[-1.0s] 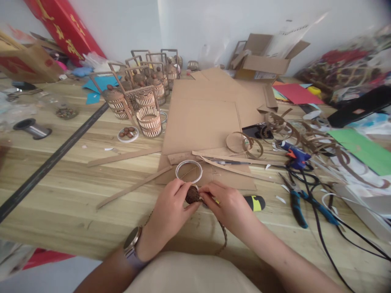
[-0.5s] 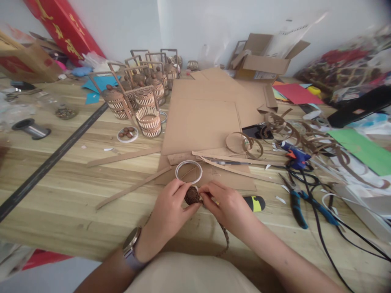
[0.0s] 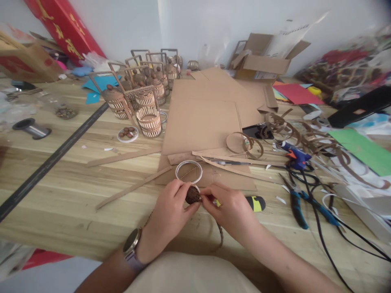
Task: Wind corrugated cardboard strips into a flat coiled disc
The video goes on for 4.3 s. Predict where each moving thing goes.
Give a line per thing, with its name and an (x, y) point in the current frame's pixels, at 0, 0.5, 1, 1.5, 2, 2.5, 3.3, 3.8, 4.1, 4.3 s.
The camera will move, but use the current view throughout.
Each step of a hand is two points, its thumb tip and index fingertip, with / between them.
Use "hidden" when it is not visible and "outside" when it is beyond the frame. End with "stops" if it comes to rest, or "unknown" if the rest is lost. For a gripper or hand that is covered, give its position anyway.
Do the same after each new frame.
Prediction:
coiled corrugated cardboard disc: (193, 195) (196, 199) (195, 199) (191, 192) (193, 193) (196, 198) (199, 209) (199, 209) (197, 199) (198, 194)
white tape backing scrap: (197, 188) (204, 193) (251, 165) hidden hidden hidden hidden hidden hidden hidden
left hand: (192, 196)/(194, 188) (195, 202)/(198, 188) (195, 202)/(198, 187) (192, 197)/(192, 185) (195, 197)/(194, 183) (197, 196)/(195, 184) (201, 212)/(201, 198) (201, 211)/(205, 208) (195, 198)/(198, 182) (197, 195)/(202, 192)
right hand: (205, 195)/(200, 198) (213, 191)/(211, 197) (260, 165)/(258, 165) (229, 182)/(221, 179) (195, 198)/(193, 204) (203, 208)/(206, 207) (211, 213)/(210, 207) (199, 207)/(206, 205) (201, 195)/(209, 206) (203, 194)/(207, 204)

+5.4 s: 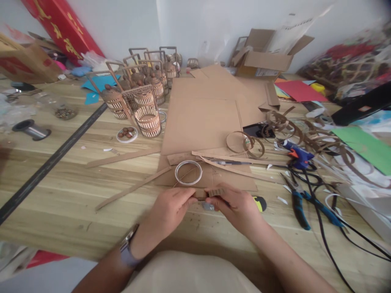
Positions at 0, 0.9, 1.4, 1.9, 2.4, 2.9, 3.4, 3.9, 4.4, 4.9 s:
coiled corrugated cardboard disc: (200, 195) (202, 197) (201, 194) (200, 200) (195, 197) (193, 203) (196, 209) (192, 202) (197, 205) (198, 210)
white tape roll: (188, 173) (188, 173) (188, 173) (188, 173) (188, 173) (189, 176) (195, 179) (188, 173) (192, 176) (196, 179)
left hand: (192, 196)/(199, 197) (190, 198)/(202, 197) (204, 203)/(203, 181) (203, 205)/(203, 188) (197, 202)/(201, 186) (194, 209)/(198, 194) (199, 217)/(206, 200) (195, 206)/(200, 190) (198, 210)/(203, 194) (203, 216)/(207, 201)
right hand: (207, 195)/(204, 197) (209, 199)/(204, 200) (207, 192)/(206, 200) (199, 203)/(206, 207) (202, 191)/(201, 197) (205, 183)/(196, 183) (211, 184)/(211, 166) (220, 182)/(215, 176) (216, 182)/(207, 179) (216, 184)/(211, 187)

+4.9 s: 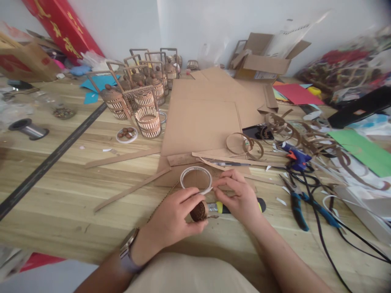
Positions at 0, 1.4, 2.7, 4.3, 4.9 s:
coiled corrugated cardboard disc: (199, 211) (198, 199) (198, 199) (196, 196) (197, 200)
white tape roll: (196, 180) (187, 175) stops
small white piece of tape: (213, 189) hidden (206, 198) (201, 193) (202, 197)
left hand: (203, 218)/(207, 203) (199, 207)/(206, 188) (202, 210)/(204, 188) (202, 204)/(203, 189) (203, 207)/(204, 192)
right hand: (216, 185)/(212, 188) (206, 198)/(209, 177) (206, 196)/(207, 196) unknown

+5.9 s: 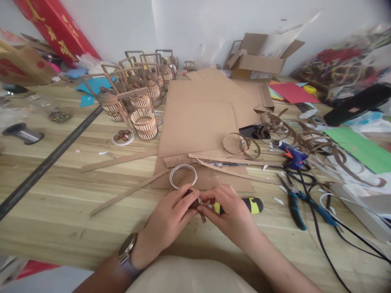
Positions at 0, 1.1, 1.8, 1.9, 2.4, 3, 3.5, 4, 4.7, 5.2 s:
small white piece of tape: (199, 200) hidden hidden hidden (198, 196) (199, 195) (247, 173) (251, 179) (261, 192) (261, 192)
right hand: (202, 199)/(202, 203) (205, 199)/(198, 201) (204, 199)/(198, 201) (204, 199)/(198, 202) (205, 198)/(199, 200) (208, 198)/(206, 205) (257, 175)/(259, 176) (259, 170)/(253, 169) (209, 207)/(207, 209) (206, 203)/(211, 209)

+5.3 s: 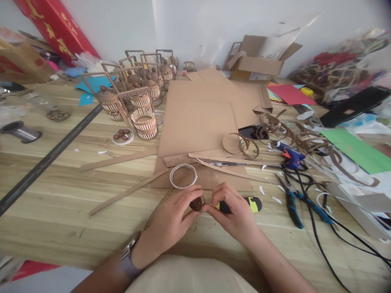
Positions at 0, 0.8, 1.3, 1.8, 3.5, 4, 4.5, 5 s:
coiled corrugated cardboard disc: (197, 203) (188, 193) (189, 198) (190, 200) (189, 208) (192, 200) (193, 203) (192, 210)
long corrugated cardboard strip: (224, 171) (236, 174) (241, 197) (238, 197) (230, 194) (229, 187) (229, 187) (216, 181)
left hand: (195, 207)/(204, 193) (188, 197)/(197, 186) (184, 198)/(196, 197) (187, 201)/(197, 202) (186, 204)/(190, 196) (203, 226)/(195, 187) (201, 219)/(198, 190) (194, 231)/(202, 200)
right hand: (204, 201)/(214, 208) (198, 163)/(197, 161) (198, 200)/(189, 190) (195, 202)/(186, 193) (196, 209)/(187, 202) unknown

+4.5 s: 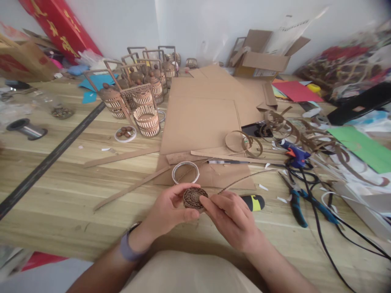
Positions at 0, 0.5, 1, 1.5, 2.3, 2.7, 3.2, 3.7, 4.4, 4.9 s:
coiled corrugated cardboard disc: (195, 199) (195, 206) (199, 195) (191, 201) (196, 204) (201, 194) (194, 190) (194, 200) (192, 196) (189, 194)
long corrugated cardboard strip: (232, 184) (219, 177) (225, 180) (221, 180) (222, 179) (230, 181) (228, 178) (226, 171) (225, 165) (244, 184)
left hand: (203, 216)/(200, 187) (196, 227)/(204, 197) (195, 211)/(201, 176) (203, 221)/(199, 179) (193, 225)/(199, 184) (195, 202)/(194, 175) (196, 186)/(195, 179) (197, 198)/(199, 188) (201, 208)/(200, 187) (195, 206)/(195, 184)

